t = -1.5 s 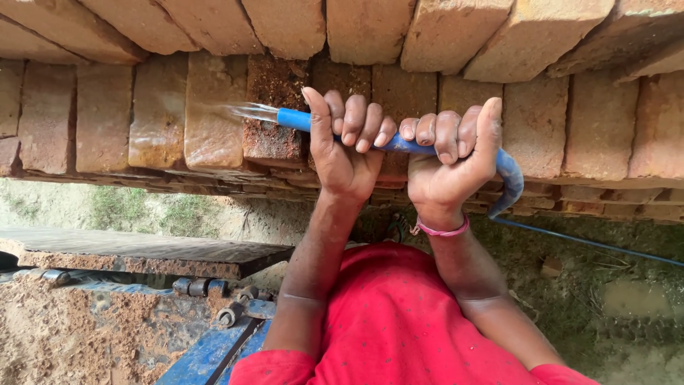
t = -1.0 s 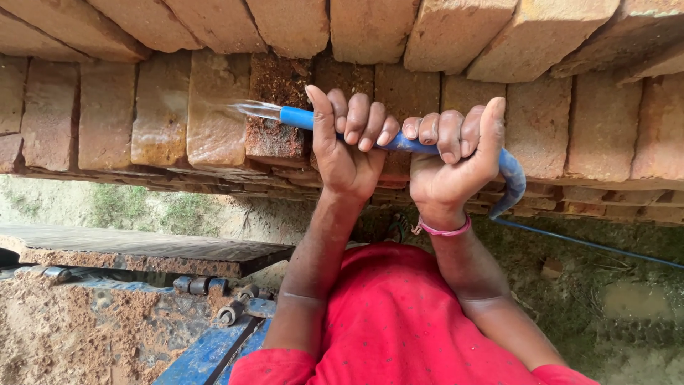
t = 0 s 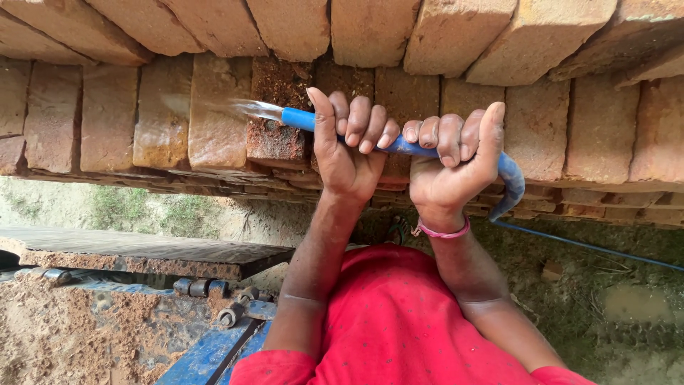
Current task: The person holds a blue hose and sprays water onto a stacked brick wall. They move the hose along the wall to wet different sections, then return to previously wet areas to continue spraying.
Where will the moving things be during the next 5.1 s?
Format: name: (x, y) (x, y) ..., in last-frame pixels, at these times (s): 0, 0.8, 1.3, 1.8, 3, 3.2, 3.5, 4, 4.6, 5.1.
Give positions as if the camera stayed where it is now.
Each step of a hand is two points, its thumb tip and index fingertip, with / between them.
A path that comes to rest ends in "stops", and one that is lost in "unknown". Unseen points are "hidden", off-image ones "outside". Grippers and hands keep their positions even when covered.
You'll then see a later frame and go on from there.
blue water hose: (401, 145) (403, 144) (402, 144) (401, 145) (400, 139) (401, 137) (402, 137) (409, 135) (407, 140) (430, 147)
left hand: (306, 93)/(338, 129) (310, 87)/(340, 126) (308, 90)/(338, 128) (306, 91)/(337, 129) (302, 85)/(332, 118) (306, 86)/(333, 122) (309, 84)/(334, 122) (311, 84)/(338, 123) (317, 86)/(339, 116) (325, 77)/(352, 122)
right hand: (506, 112)/(466, 154) (510, 113)/(469, 156) (507, 112)/(468, 155) (507, 112)/(467, 155) (524, 113)/(474, 151) (529, 108)/(475, 149) (535, 104)/(480, 147) (539, 102)/(487, 147) (521, 127)/(478, 150) (543, 161)/(496, 189)

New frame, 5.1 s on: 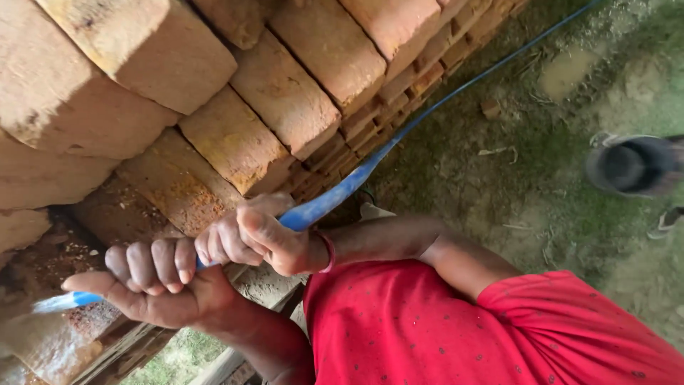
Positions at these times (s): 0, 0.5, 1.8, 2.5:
blue water hose: (203, 261) (191, 364) (236, 351) (251, 344)
left hand: (72, 290)/(140, 294) outside (122, 336)/(164, 357) (148, 318)/(184, 346)
right hand: (256, 214)/(268, 250) (260, 296)/(260, 328) (277, 311)/(251, 319) (293, 316)/(278, 319)

